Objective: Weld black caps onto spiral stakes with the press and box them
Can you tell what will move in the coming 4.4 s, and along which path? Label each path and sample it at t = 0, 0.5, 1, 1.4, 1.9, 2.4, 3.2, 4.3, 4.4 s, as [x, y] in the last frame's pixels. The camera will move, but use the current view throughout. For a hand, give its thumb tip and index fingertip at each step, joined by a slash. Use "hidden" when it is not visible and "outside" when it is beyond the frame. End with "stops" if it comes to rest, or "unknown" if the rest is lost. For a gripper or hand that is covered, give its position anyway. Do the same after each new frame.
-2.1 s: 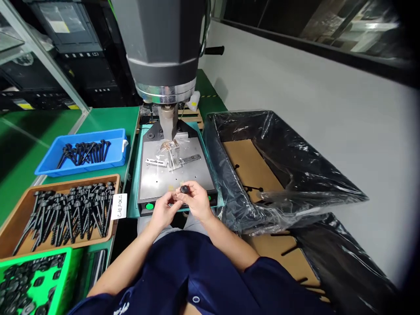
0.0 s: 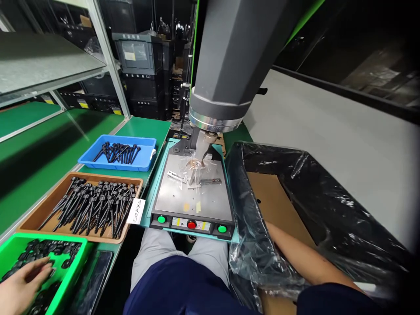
black spiral stake: hidden [276, 193] [244, 213] [190, 208] [193, 210] [199, 216] [199, 207] [197, 169] [196, 170]
small black cap: hidden [142, 215] [173, 200] [187, 202] [192, 206] [199, 206] hidden hidden hidden

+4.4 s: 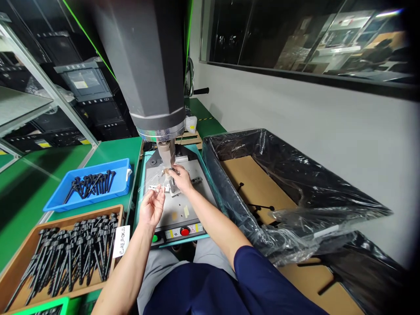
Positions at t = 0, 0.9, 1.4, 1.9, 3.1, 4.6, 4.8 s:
clear plastic film: [160, 178] [164, 180] [165, 179] [166, 176] [167, 178] [174, 176] [174, 176]
right hand: [170, 171]/[169, 168] [172, 175]/[172, 167] [187, 176]/[186, 175] [181, 159]/[177, 165] [183, 162]/[181, 165] [216, 224]/[217, 212] [216, 224]/[217, 211]

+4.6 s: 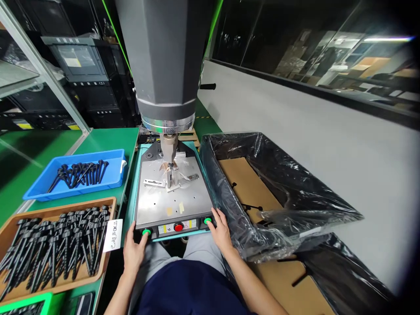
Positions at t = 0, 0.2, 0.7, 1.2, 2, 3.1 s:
clear plastic film: [171, 171] [171, 171] [171, 171] [169, 175] [162, 173] [163, 178]
right hand: [210, 221]/[211, 209] [209, 220]/[211, 209] [199, 208]/[200, 199] [180, 183]/[182, 184] [176, 188]/[174, 188] unknown

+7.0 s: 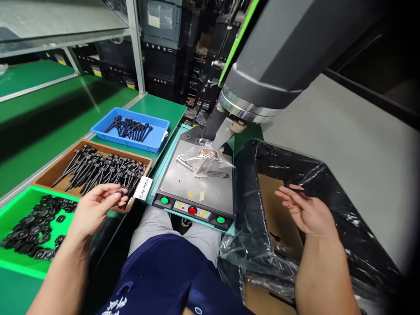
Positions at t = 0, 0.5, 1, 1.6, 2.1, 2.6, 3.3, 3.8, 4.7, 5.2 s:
black spiral stake: [301, 194] [193, 199] [191, 205] [205, 202] [218, 209] [207, 179] [212, 158] [212, 157] [208, 159] [208, 159]
small black cap: [122, 192] [181, 192] [187, 199] [205, 196] hidden hidden hidden hidden hidden hidden
clear plastic film: [205, 159] [205, 159] [205, 159] [205, 159] [205, 159] [207, 154] [200, 149] [200, 150] [205, 152] [209, 151]
left hand: [122, 195]/[119, 187] [182, 199]/[183, 189] [187, 202]/[188, 194] [202, 197]/[201, 190] [202, 172]/[200, 169] [196, 164]/[193, 160] [196, 154]/[193, 144] [191, 155]/[189, 146] [192, 159]/[188, 151] [190, 161]/[189, 157]
right hand: [290, 192]/[287, 188] [196, 210]/[192, 211] [194, 211]/[189, 216] [212, 197]/[206, 195] [224, 199]/[222, 197] [210, 170]/[211, 167] [210, 151]/[214, 146] [217, 154]/[217, 149] [220, 164]/[217, 162] [218, 169]/[214, 169]

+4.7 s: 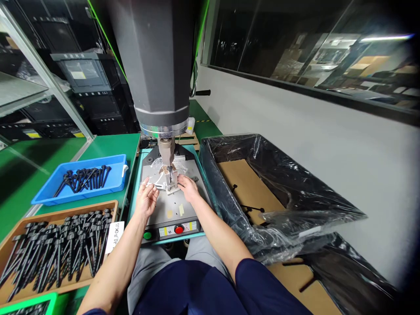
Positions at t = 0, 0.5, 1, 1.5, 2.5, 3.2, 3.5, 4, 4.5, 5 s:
black spiral stake: [170, 175] [170, 175] [170, 175] [170, 175] [170, 175] [170, 175] [170, 175] [177, 195] [183, 212] [173, 211]
left hand: [153, 185]/[148, 179] [153, 187]/[152, 184] [144, 221]/[136, 215] [145, 235]/[137, 223] [165, 184]/[160, 180] [166, 183]/[162, 178] [165, 180]/[162, 172] [168, 187]/[165, 178] [181, 223]/[180, 213] [177, 223]/[175, 222]
right hand: [182, 177]/[180, 176] [183, 182]/[181, 183] [205, 206]/[205, 200] [210, 223]/[212, 209] [212, 211]/[212, 206] [175, 181]/[174, 177] [169, 173]/[170, 166] [178, 184]/[180, 181] [179, 217]/[181, 207] [172, 217]/[171, 204]

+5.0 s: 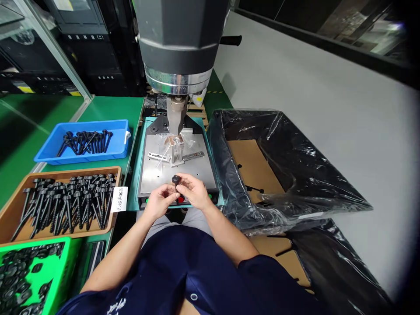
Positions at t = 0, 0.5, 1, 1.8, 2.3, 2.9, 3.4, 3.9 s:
black spiral stake: [177, 182] [160, 188] [27, 219] hidden hidden hidden hidden hidden
black spiral stake: hidden hidden hidden hidden hidden [250, 160] [172, 200] [169, 201]
small black cap: hidden hidden hidden hidden hidden [116, 213] [162, 195] [164, 195]
left hand: [181, 194]/[178, 192] [162, 199]/[162, 197] [33, 215]/[30, 215] [30, 253]/[22, 263] [66, 260]/[65, 260] [112, 219]/[113, 211] [159, 196]/[159, 190] [161, 197]/[161, 192]
right hand: [176, 188]/[175, 175] [164, 190]/[166, 174] [174, 189]/[175, 181] unknown

